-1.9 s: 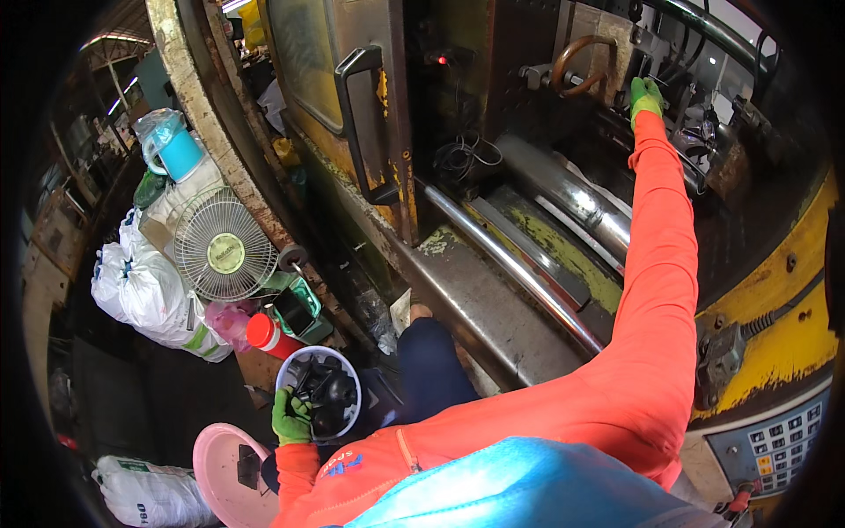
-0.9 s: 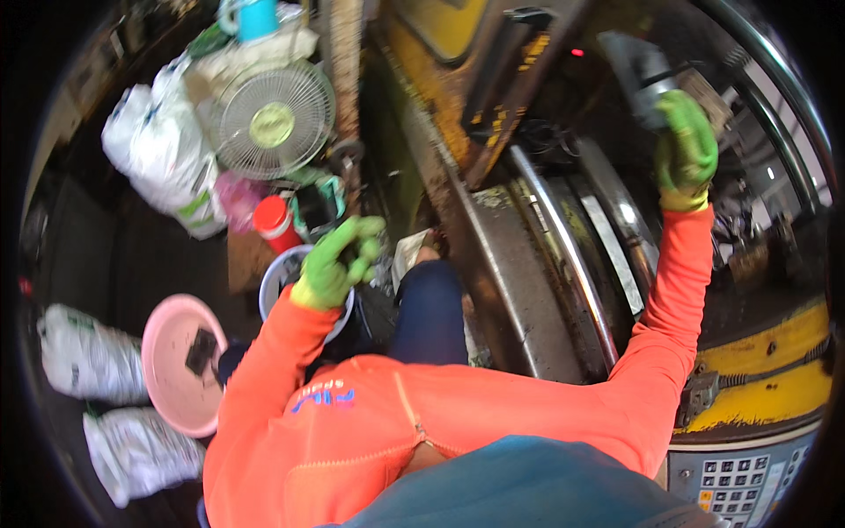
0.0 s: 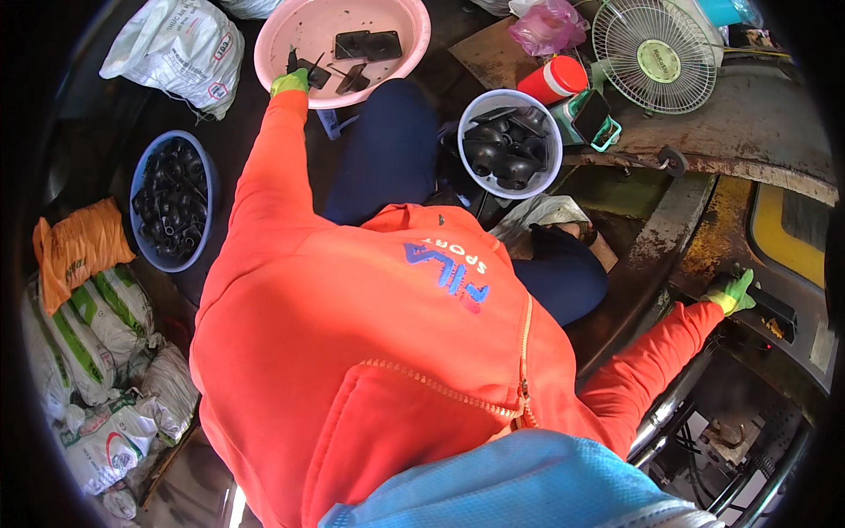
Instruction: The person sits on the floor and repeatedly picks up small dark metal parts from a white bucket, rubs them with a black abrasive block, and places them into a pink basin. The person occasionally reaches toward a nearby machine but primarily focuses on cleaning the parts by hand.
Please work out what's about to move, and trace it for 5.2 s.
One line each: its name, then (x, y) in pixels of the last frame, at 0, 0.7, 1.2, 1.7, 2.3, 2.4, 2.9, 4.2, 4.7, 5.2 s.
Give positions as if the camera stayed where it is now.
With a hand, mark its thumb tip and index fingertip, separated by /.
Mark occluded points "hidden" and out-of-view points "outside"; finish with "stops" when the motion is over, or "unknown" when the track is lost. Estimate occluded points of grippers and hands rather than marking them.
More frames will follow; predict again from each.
yellow sliding machine door with window: (790, 248) (795, 315) (768, 400) (766, 419) stops
black-handled trimming knife: (292, 62) (509, 119) hidden hidden hidden hidden hidden hidden hidden hidden
left hand: (304, 79)/(303, 78) (507, 134)/(515, 144) (486, 180)/(490, 190) (476, 167)/(478, 174) (471, 166)/(470, 172) (470, 165)/(468, 171) (469, 166)/(467, 170) (464, 164)/(465, 165) stops
right hand: (749, 269)/(748, 281) (696, 371)/(700, 401) (704, 433)/(699, 469) (677, 454)/(686, 477) (675, 454)/(686, 471) (675, 454)/(686, 470) (674, 458)/(686, 471) (677, 445)/(679, 468) (680, 458)/(683, 480) (629, 457)/(642, 466)

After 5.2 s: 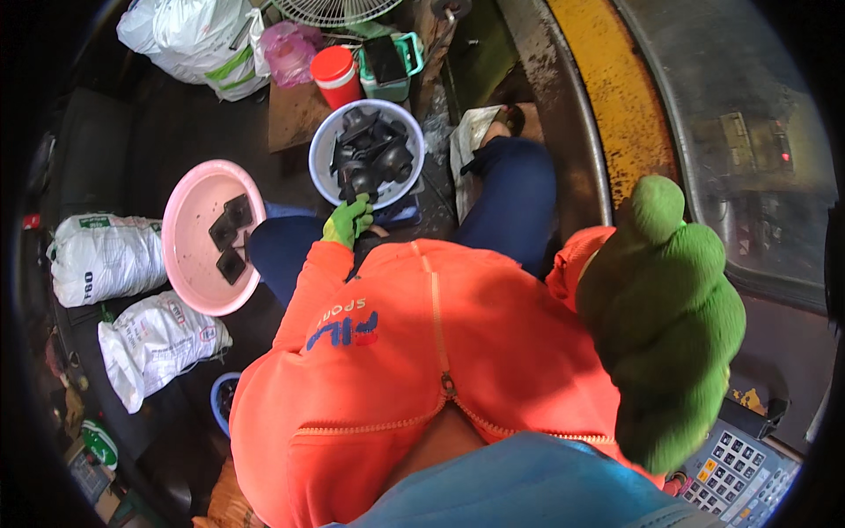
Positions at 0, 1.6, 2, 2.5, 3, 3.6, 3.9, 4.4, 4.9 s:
black square-flanged horn part: hidden (353, 173) (360, 184) (393, 158) (369, 152) (369, 142) (404, 161) (395, 167) (393, 186)
black-handled trimming knife: hidden (441, 179) (436, 194) (442, 195) (439, 174) (435, 158) hidden hidden hidden
left hand: (361, 201)/(366, 197) (401, 198)/(398, 186) (351, 178)/(347, 175) (371, 179)/(357, 156) (397, 157)/(384, 122) (387, 166)/(367, 124) (409, 172)/(389, 118) (423, 179)/(404, 135) (419, 196)/(414, 155)
right hand: (680, 332)/(710, 325) (454, 143)/(442, 141) (424, 166)/(420, 175) (428, 139)/(413, 142) (438, 144)/(428, 161) (427, 159)/(423, 137) (440, 147)/(409, 143) (417, 171)/(406, 148) (384, 209)/(376, 166)

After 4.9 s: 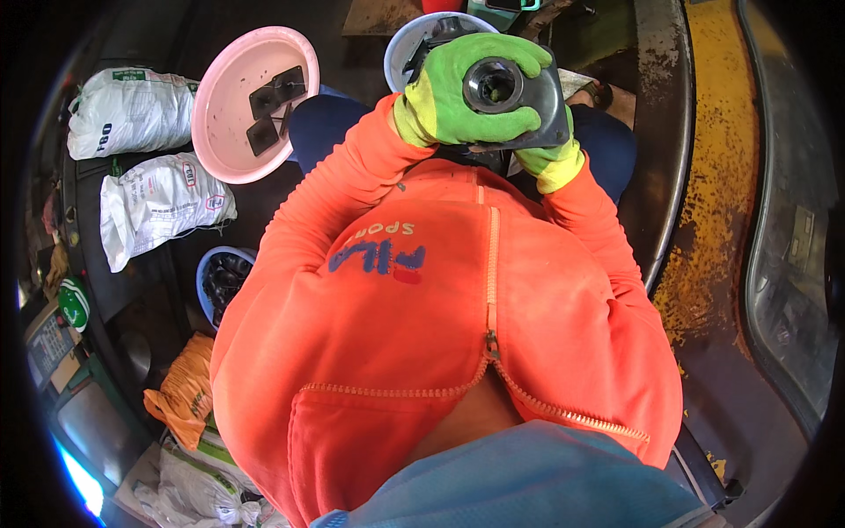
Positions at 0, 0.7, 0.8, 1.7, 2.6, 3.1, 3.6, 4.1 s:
black square-flanged horn part: (502, 95) (493, 124) (497, 122) (509, 112) (520, 94) (506, 122) (518, 100) (511, 117)
left hand: (521, 119)/(537, 75) (491, 156)/(536, 133) (486, 153)/(539, 131) (528, 147)/(544, 106) (549, 116)/(543, 71) (522, 157)/(544, 119) (504, 141)/(568, 92) (534, 143)/(547, 90)
right hand: (471, 118)/(481, 70) (480, 148)/(477, 92) (476, 133)/(481, 81) (481, 142)/(481, 85) (496, 98)/(498, 61) (483, 165)/(481, 111) (480, 141)/(484, 77) (478, 144)/(479, 83)

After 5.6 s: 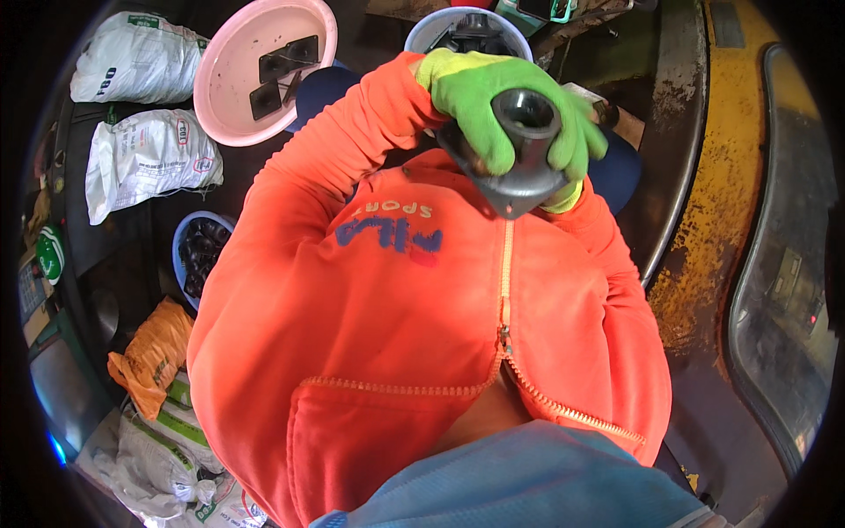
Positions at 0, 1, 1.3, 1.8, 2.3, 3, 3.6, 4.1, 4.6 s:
black square-flanged horn part: (518, 139) (529, 125) (536, 66) (478, 68) (483, 58) (506, 44) (494, 36) (489, 80) (486, 61)
black-handled trimming knife: hidden hidden (552, 130) (541, 80) (533, 83) (530, 117) (560, 114) (531, 82) (540, 76)
left hand: (499, 168)/(559, 148) (525, 169)/(574, 141) (516, 24)/outside (457, 22)/(507, 35) (469, 35)/(509, 13) (504, 78)/outside (496, 80)/outside (488, 45)/(522, 37) (475, 48)/(517, 12)
right hand: (505, 146)/(501, 94) (547, 96)/(503, 84) (567, 75)/(553, 59) (545, 89)/(538, 71) (529, 92)/(522, 74) (521, 105)/(505, 98) (549, 71)/(513, 79) (536, 73)/(519, 52) (538, 83)/(535, 62)

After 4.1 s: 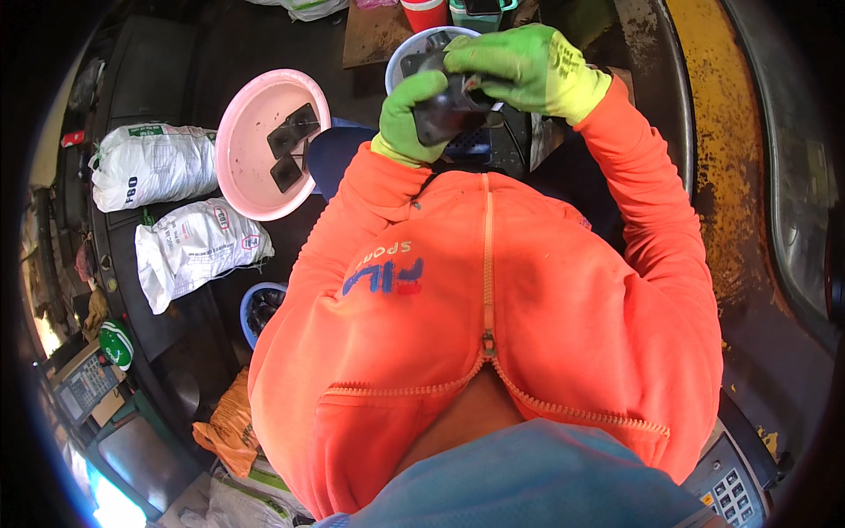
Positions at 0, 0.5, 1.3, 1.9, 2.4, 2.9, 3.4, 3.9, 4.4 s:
black square-flanged horn part: (446, 98) (432, 83) (418, 77) (363, 67) (252, 214) (328, 304) hidden hidden hidden
black square-flanged horn part: hidden hidden hidden hidden hidden hidden hidden (436, 97) (453, 79)
black-handled trimming knife: (483, 83) (489, 74) (478, 100) (514, 50) (483, 65) (524, 74) (516, 80) (538, 81) (505, 97)
left hand: (424, 70)/(461, 45) (412, 78)/(441, 26) (448, 124)/(393, 4) (391, 85)/(329, 26) (239, 226)/(234, 219) (339, 296)/(331, 301) (317, 258)/(318, 253) (433, 98)/(422, 90) (464, 91)/(439, 62)
right hand: (485, 73)/(459, 61) (489, 81)/(478, 63) (474, 102)/(455, 106) (496, 14)/(476, 27) (468, 72)/(477, 58) (488, 56)/(493, 67) (501, 61)/(487, 62) (532, 52)/(522, 57) (486, 77)/(482, 73)

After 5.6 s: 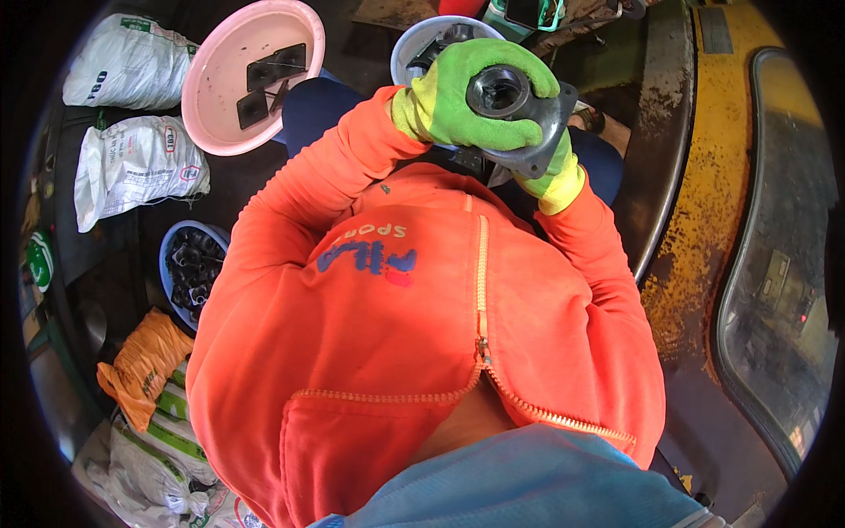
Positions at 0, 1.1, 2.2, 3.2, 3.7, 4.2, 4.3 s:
black square-flanged horn part: (510, 106) (518, 111) (530, 106) (532, 93) (499, 128) (514, 116) (533, 93)
left hand: (529, 135)/(544, 93) (534, 139)/(548, 100) (545, 132)/(554, 83) (551, 118)/(560, 66) (490, 173)/(550, 138) (489, 154)/(569, 122) (511, 134)/(576, 79)
right hand: (466, 144)/(472, 96) (477, 128)/(482, 93) (488, 104)/(506, 61) (491, 93)/(507, 54) (457, 181)/(453, 111) (463, 131)/(472, 90) (475, 118)/(484, 79)

